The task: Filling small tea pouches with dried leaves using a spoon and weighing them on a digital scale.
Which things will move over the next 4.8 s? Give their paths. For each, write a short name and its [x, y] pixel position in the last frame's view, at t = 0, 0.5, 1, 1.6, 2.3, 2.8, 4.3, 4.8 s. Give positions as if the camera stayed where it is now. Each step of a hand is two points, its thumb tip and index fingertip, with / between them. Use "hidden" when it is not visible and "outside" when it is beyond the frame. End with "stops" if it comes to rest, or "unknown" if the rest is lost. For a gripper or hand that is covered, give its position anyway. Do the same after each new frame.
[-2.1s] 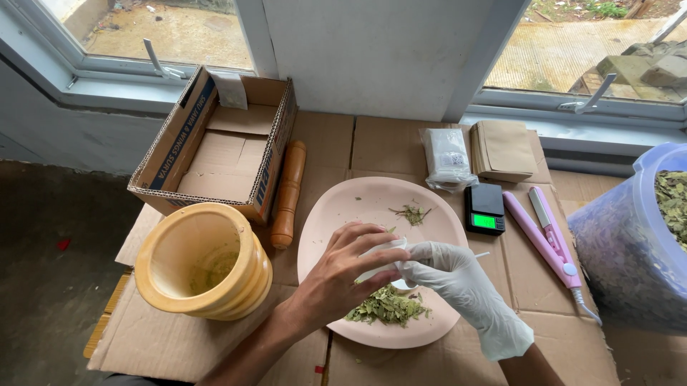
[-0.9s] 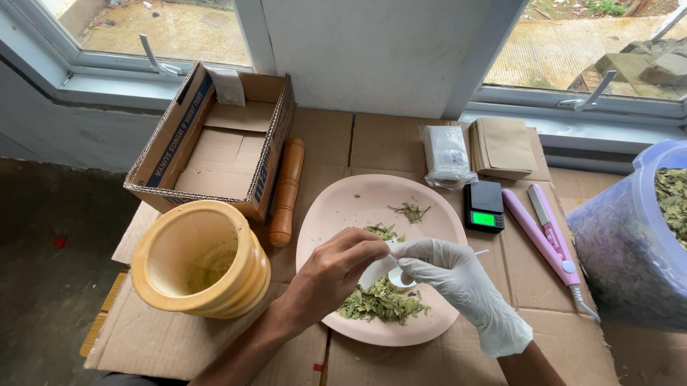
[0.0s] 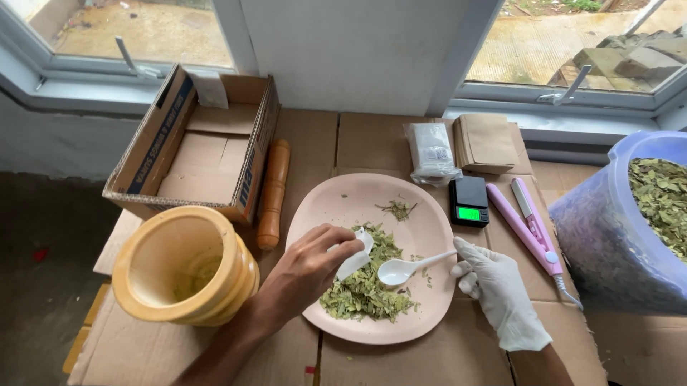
small white tea pouch: [355, 255] [349, 258] [347, 260] [348, 260] [353, 264] [364, 269] [360, 262] [359, 262]
white plastic spoon: [419, 264] [431, 244] [417, 215] [412, 238] [414, 238] [413, 247] [415, 237] [412, 240]
left hand: [340, 253]/[361, 248] [334, 249]/[355, 250] [333, 248]/[355, 247] [326, 250]/[354, 252] [347, 253]/[361, 250] [354, 266]/[374, 256] [343, 256]/[366, 248] [343, 254]/[365, 246]
right hand: [457, 239]/[456, 257] [449, 235]/[460, 236] [447, 213]/[435, 212] [440, 224]/[426, 233] [455, 219]/[440, 228] [449, 223]/[437, 240] [452, 246]/[453, 236] [454, 243]/[447, 242]

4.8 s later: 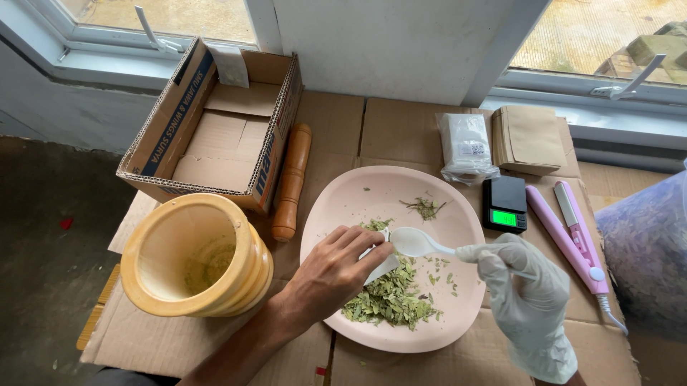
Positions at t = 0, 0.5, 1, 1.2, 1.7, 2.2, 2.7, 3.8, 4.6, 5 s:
small white tea pouch: [380, 264] [373, 257] [373, 259] [371, 263] [377, 273] [382, 270] [389, 273] [393, 297] [378, 281] [370, 265]
white plastic spoon: [447, 250] [448, 246] [453, 230] [447, 245] [439, 265] [445, 259] [445, 264] [439, 279] [448, 259] [475, 228]
left hand: [363, 254]/[388, 248] [353, 250]/[382, 246] [344, 249]/[379, 248] [353, 248]/[382, 250] [365, 259]/[387, 261] [370, 261]/[390, 259] [383, 264]/[391, 263] [399, 266]/[408, 246] [390, 257]/[400, 242] [365, 246]/[388, 241]
right hand: [491, 253]/[481, 251] [514, 234]/[496, 239] [517, 250]/[495, 234] [504, 263]/[481, 247] [489, 273]/[464, 265] [509, 264]/[483, 258] [484, 268]/[461, 264] [482, 271]/[460, 276] [504, 250]/[483, 248] [504, 212]/[488, 220]

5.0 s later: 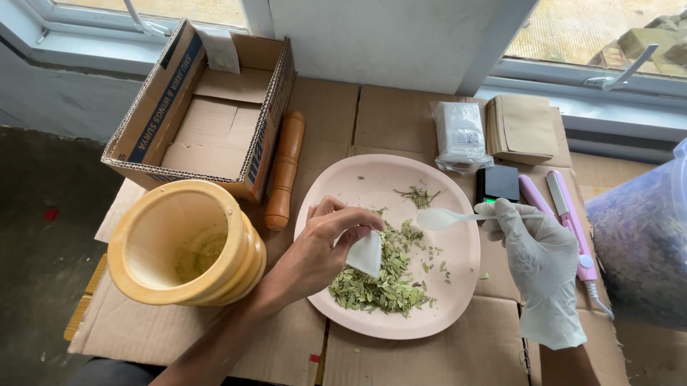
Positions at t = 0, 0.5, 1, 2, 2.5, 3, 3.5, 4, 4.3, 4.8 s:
small white tea pouch: [365, 253] [381, 254] [393, 264] [394, 267] [402, 260] [398, 256] [393, 252] [369, 249] [366, 252] [365, 253]
white plastic spoon: [470, 217] [432, 256] [439, 245] [444, 243] [444, 246] [444, 245] [435, 244] [455, 270] [433, 260] [432, 244]
left hand: [360, 234]/[383, 229] [376, 236]/[388, 234] [387, 245]/[395, 241] [405, 258]/[408, 245] [401, 251]/[401, 244] [395, 248]/[402, 234] [391, 244]/[393, 237] [367, 246]/[366, 237] [361, 250]/[360, 244] [361, 250]/[360, 245]
right hand: [499, 201]/[483, 209] [448, 240]/[442, 239] [411, 253]/[415, 270] [414, 252]/[420, 268] [415, 253]/[425, 270] [418, 251]/[420, 268] [422, 247]/[430, 262] [461, 232]/[455, 257] [444, 229]/[438, 251] [454, 223]/[435, 236]

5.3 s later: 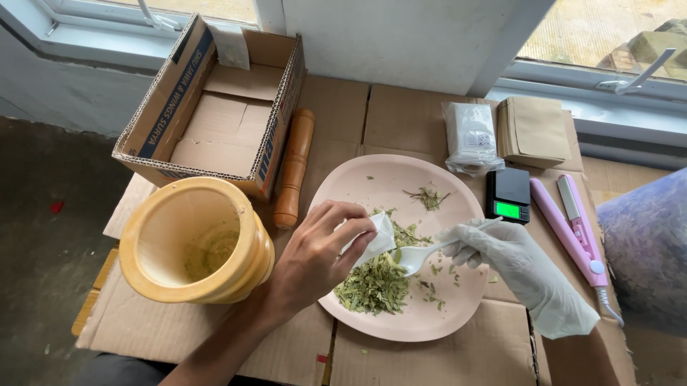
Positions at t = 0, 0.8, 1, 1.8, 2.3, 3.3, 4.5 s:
small white tea pouch: [376, 238] [377, 242] [377, 245] [386, 245] [394, 249] [388, 249] [364, 214]
white plastic spoon: [438, 247] [451, 233] [467, 226] [441, 243] [464, 242] [463, 254] [384, 256]
left hand: [371, 234]/[375, 232] [376, 242]/[374, 234] [380, 243]/[378, 236] [392, 245]/[390, 241] [395, 247]/[397, 242] [391, 249]/[395, 239] [363, 211]/[364, 205]
right hand: [459, 227]/[444, 241] [482, 209]/[459, 222] [501, 204]/[477, 213] [454, 245]/[444, 243] [487, 242]/[470, 234] [491, 246]/[472, 242] [405, 240]/[395, 244]

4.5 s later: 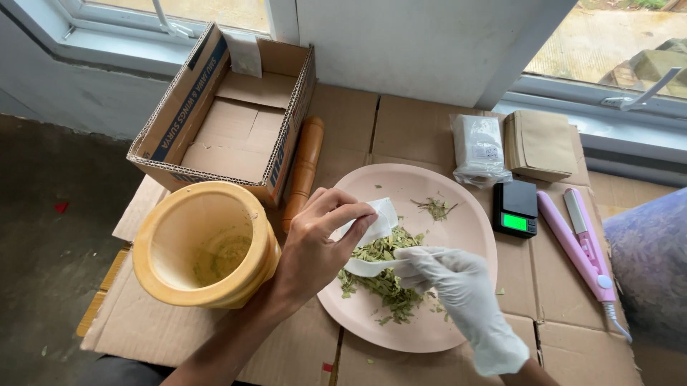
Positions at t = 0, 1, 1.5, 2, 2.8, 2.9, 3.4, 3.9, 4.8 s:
small white tea pouch: [374, 221] [370, 229] [380, 233] [373, 233] [373, 230] [373, 228] [383, 236] [393, 252] [395, 249]
white plastic spoon: [391, 264] [446, 222] [442, 229] [453, 229] [467, 235] [468, 229] [476, 233] [476, 238] [487, 244]
left hand: [372, 218]/[373, 213] [367, 225]/[367, 223] [376, 230]/[375, 227] [368, 232]/[369, 226] [371, 229]/[371, 224] [372, 229]/[373, 223] [381, 236]/[381, 230] [394, 251]/[395, 244] [393, 252]/[395, 242]
right hand: [412, 248]/[401, 252] [474, 241]/[465, 224] [468, 248]/[454, 233] [473, 245]/[469, 226] [486, 221]/[466, 228] [493, 217]/[472, 224] [500, 218]/[477, 225] [507, 228]/[481, 230] [511, 246]/[490, 240]

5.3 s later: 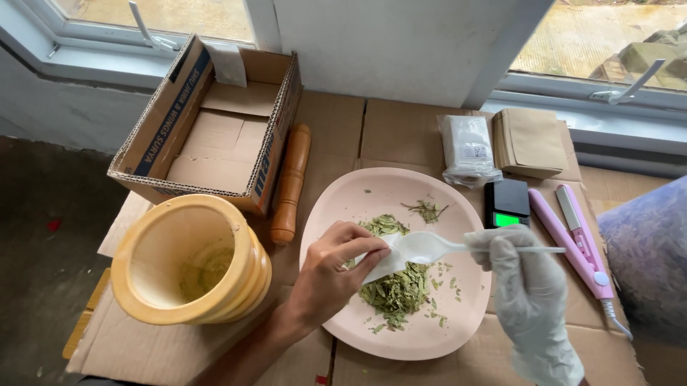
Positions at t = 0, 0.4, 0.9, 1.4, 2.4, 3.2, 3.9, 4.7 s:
small white tea pouch: [383, 261] [394, 261] [386, 272] [386, 280] [395, 274] [399, 275] [389, 260] [398, 271]
white plastic spoon: [468, 249] [452, 256] [437, 264] [439, 264] [440, 264] [452, 262] [451, 247] [451, 258]
left hand: [384, 257]/[387, 247] [389, 264]/[392, 254] [393, 266]/[395, 261] [393, 270]/[396, 265] [397, 270]/[400, 264] [398, 273]/[399, 267] [383, 247]/[389, 244] [389, 251]/[396, 256]
right hand: [500, 244]/[479, 242] [464, 253]/[449, 248] [444, 268]/[431, 261] [454, 260]/[437, 257] [446, 266]/[434, 260] [462, 260]/[457, 253] [472, 243]/[459, 235] [471, 250]/[451, 246]

